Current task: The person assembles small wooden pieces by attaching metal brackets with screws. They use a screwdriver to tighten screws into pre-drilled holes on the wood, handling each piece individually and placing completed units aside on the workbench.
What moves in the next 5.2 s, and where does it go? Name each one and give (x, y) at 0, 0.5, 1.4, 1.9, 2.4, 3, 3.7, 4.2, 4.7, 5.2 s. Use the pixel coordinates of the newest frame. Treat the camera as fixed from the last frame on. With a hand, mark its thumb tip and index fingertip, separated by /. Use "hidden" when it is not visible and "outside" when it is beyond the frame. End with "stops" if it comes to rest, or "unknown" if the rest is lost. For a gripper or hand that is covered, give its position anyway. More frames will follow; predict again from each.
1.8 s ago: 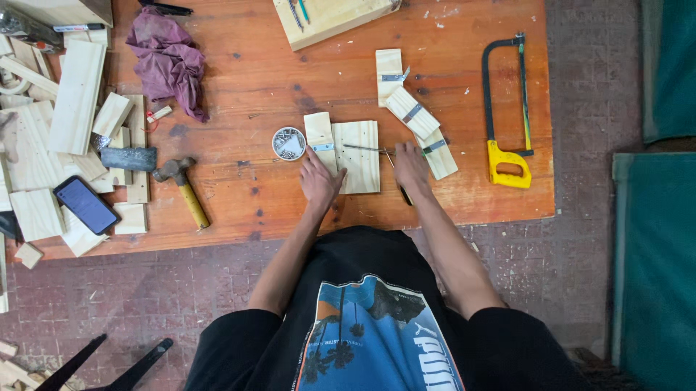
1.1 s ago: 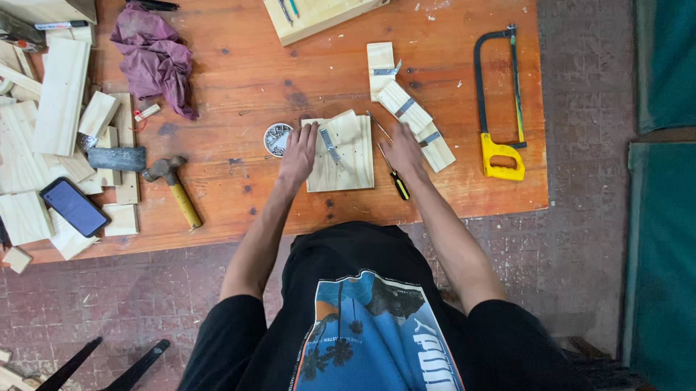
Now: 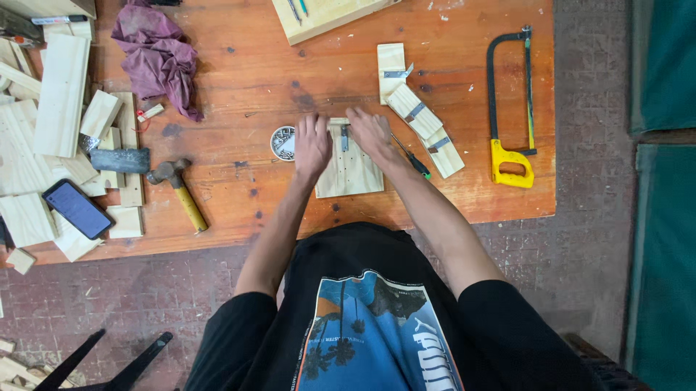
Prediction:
small metal screw: hidden hidden hidden hidden hidden hidden hidden hidden (312, 151) (338, 154)
left hand: (329, 137)/(328, 122) (339, 165)/(343, 148) (336, 163)/(342, 147) (336, 163)/(342, 147) (333, 162)/(342, 146) (333, 162)/(339, 148) (279, 158)/(277, 153) (289, 151)/(283, 146) (310, 146)/(309, 146) (335, 152)/(336, 146)
right hand: (347, 124)/(352, 118) (345, 128)/(347, 121) (347, 128)/(348, 123) (348, 128)/(345, 118) (354, 150)/(350, 150) (363, 156)/(345, 149) stops

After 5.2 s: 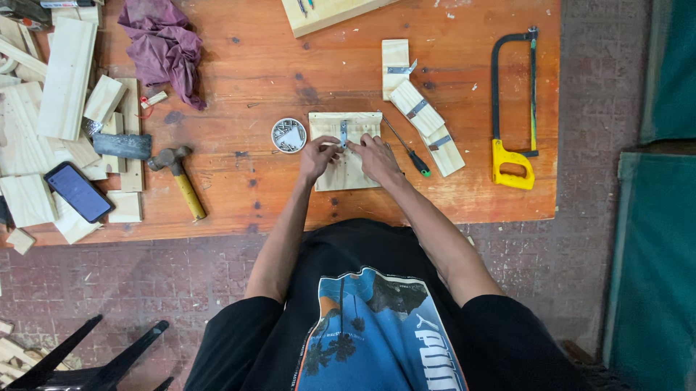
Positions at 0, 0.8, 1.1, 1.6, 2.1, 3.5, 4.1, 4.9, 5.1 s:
yellow and black screwdriver: hidden hidden hidden hidden (402, 174) (358, 138) (355, 133) (361, 136) (363, 131)
left hand: (337, 148)/(339, 142) (343, 145)/(345, 141) (343, 146)/(347, 142) (346, 148)/(345, 144) (344, 150)/(344, 143) (340, 148)/(345, 142) (337, 145)/(345, 141) (366, 131)/(371, 124) (365, 129)/(370, 120)
right hand: (365, 156)/(347, 147) (367, 157)/(347, 147) (366, 158)/(348, 148) (366, 157)/(348, 149) (395, 175)/(403, 169) (361, 140)/(361, 130) (351, 138)/(351, 122) (353, 139)/(358, 132) (356, 138)/(359, 133)

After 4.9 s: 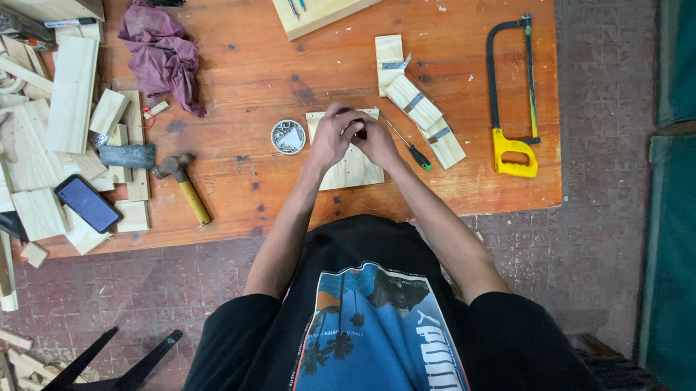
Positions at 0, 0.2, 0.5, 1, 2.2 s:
left hand: (363, 125)/(367, 117) (361, 122)/(366, 114) (365, 120)/(356, 108) (371, 119)/(370, 109) (353, 118)/(363, 118)

